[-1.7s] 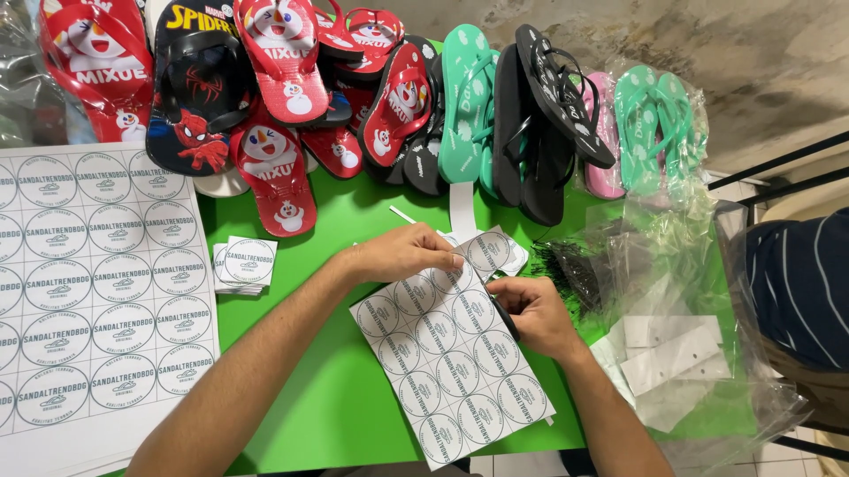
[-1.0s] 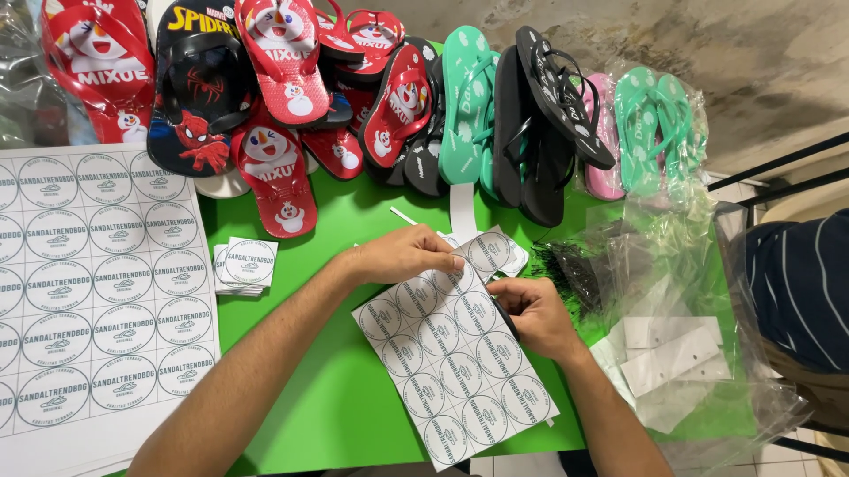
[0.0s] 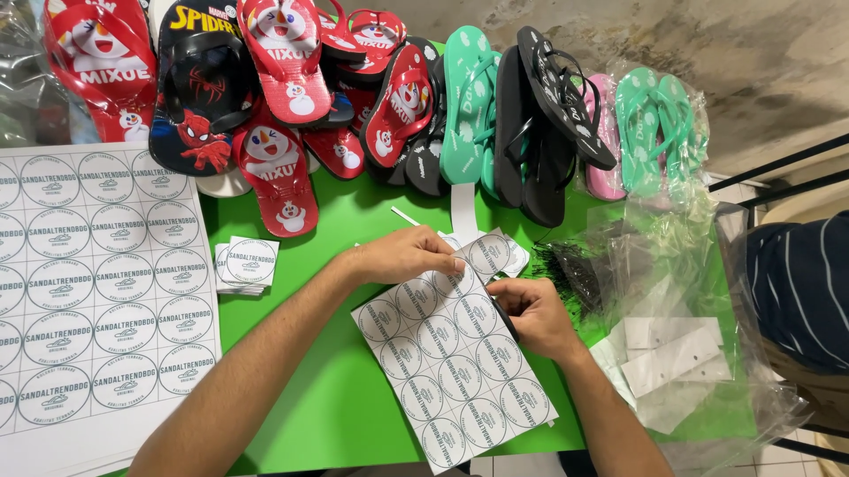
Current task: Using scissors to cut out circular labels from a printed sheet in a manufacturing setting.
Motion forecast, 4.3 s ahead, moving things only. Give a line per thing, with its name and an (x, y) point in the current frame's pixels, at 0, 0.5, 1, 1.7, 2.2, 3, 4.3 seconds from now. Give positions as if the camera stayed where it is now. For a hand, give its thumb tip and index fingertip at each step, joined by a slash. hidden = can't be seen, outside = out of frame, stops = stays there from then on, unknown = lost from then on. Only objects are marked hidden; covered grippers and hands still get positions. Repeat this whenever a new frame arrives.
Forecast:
left hand: (461, 265)/(449, 284) (460, 266)/(454, 287) (454, 262)/(467, 274) (457, 262)/(466, 277) (458, 264)/(463, 284) (463, 266)/(458, 287) (454, 264)/(460, 280)

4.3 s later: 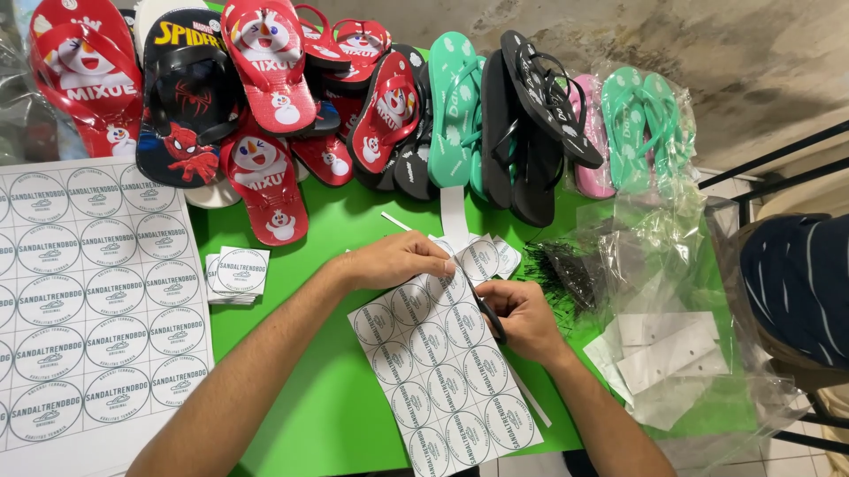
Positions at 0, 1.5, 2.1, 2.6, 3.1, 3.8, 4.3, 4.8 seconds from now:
small printed sheet of circular labels: (443, 367) (485, 275) (483, 284) (480, 275) (510, 253) (476, 224) (426, 223) (401, 212)
black-handled scissors: (483, 306) (572, 258) (598, 249) (598, 255) (639, 264) (575, 266) (554, 266) (491, 309)
left hand: (444, 266)/(451, 282) (439, 213)/(468, 254) (422, 302)/(432, 292) (411, 203)/(473, 246) (435, 236)/(489, 253) (477, 296)/(492, 267) (464, 271)/(465, 282) (458, 247)/(462, 279)
right hand: (466, 317)/(464, 299) (536, 257)/(553, 245) (569, 241)/(584, 230) (569, 244)/(591, 234) (618, 249)/(639, 251) (543, 264)/(562, 253) (516, 267)/(539, 249) (477, 332)/(477, 314)

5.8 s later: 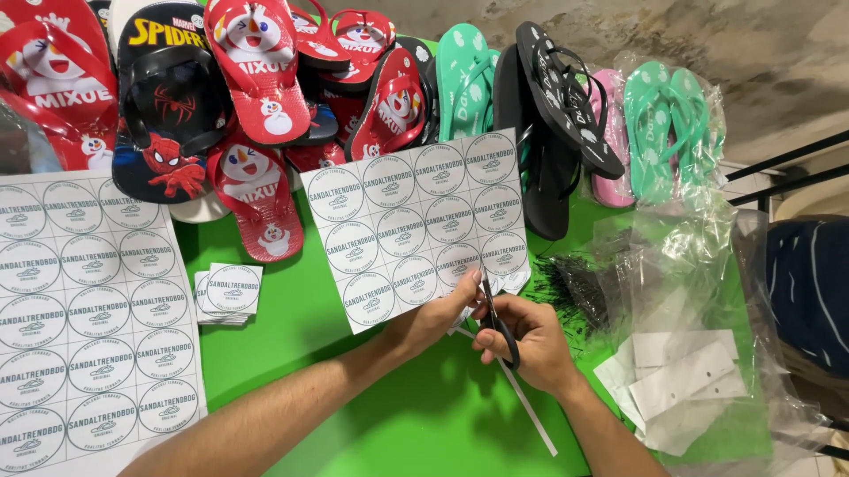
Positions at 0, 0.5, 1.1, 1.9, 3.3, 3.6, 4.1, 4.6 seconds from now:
left hand: (481, 271)/(471, 315) (480, 273)/(470, 312) (481, 283)/(484, 293) (482, 285)/(483, 294) (478, 286)/(479, 299) (481, 292)/(483, 305) stops

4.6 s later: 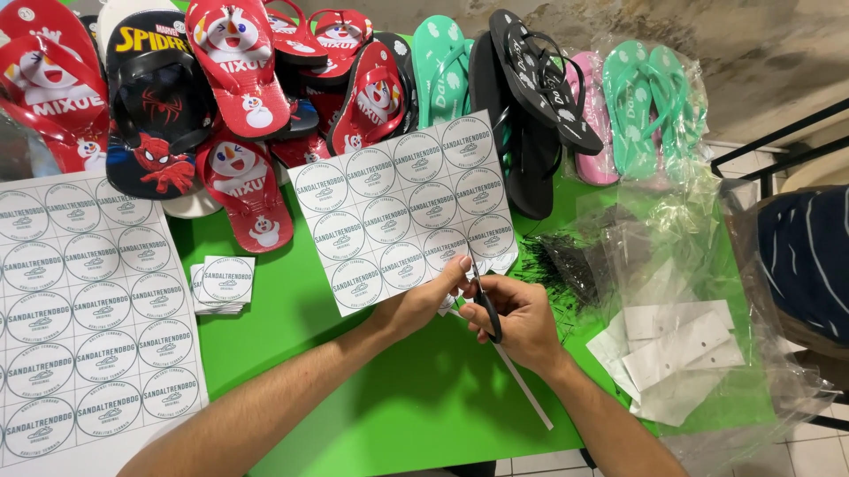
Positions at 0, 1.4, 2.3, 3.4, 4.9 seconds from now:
small printed sheet of circular labels: (405, 211) (408, 213) (410, 213) (363, 367) (370, 359)
black-handled scissors: (480, 294) (482, 295) (482, 294) (452, 444) (443, 437)
left hand: (465, 266)/(469, 284) (464, 264)/(469, 280) (473, 260)/(471, 286) (431, 418)/(423, 448) (427, 413)/(429, 451)
right hand: (458, 308)/(463, 295) (459, 311)/(466, 299) (462, 308)/(476, 287) (431, 466)/(441, 429) (419, 459)/(435, 427)

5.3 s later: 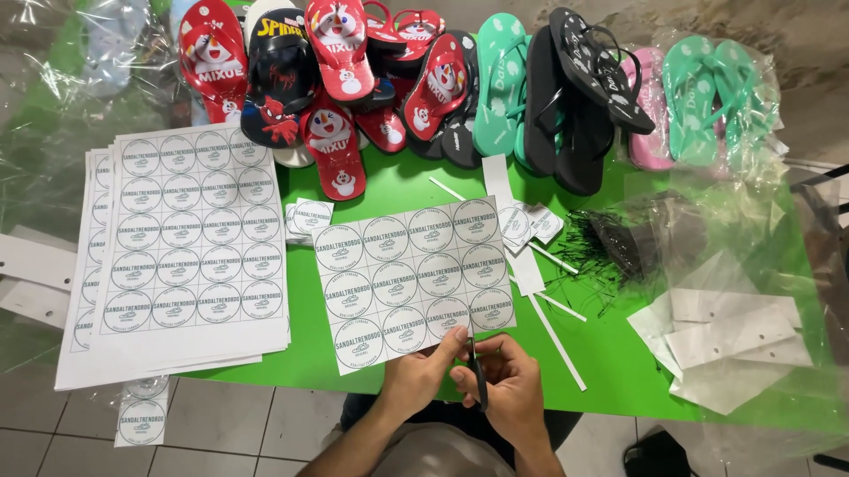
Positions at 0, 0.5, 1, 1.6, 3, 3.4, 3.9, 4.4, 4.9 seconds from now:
small printed sheet of circular labels: (415, 282) (412, 285) (411, 287) (422, 279) (437, 149) (433, 158) (430, 163) stops
black-handled scissors: (474, 360) (472, 360) (472, 363) (477, 362) (483, 228) (483, 231) stops
left hand: (462, 330)/(465, 362) (457, 333)/(456, 368) (456, 332)/(456, 364) (463, 320)/(463, 349) (493, 206)/(478, 238) (489, 206)/(480, 236) (486, 212)/(477, 238) (471, 205)/(467, 229) (469, 199)/(465, 224)
right hand: (453, 373)/(471, 357) (452, 374)/(472, 355) (452, 375)/(468, 357) (457, 373)/(474, 352) (462, 235)/(476, 225) (464, 237)/(479, 230) (462, 239)/(477, 230) (462, 241)/(476, 229) (456, 243)/(471, 229)

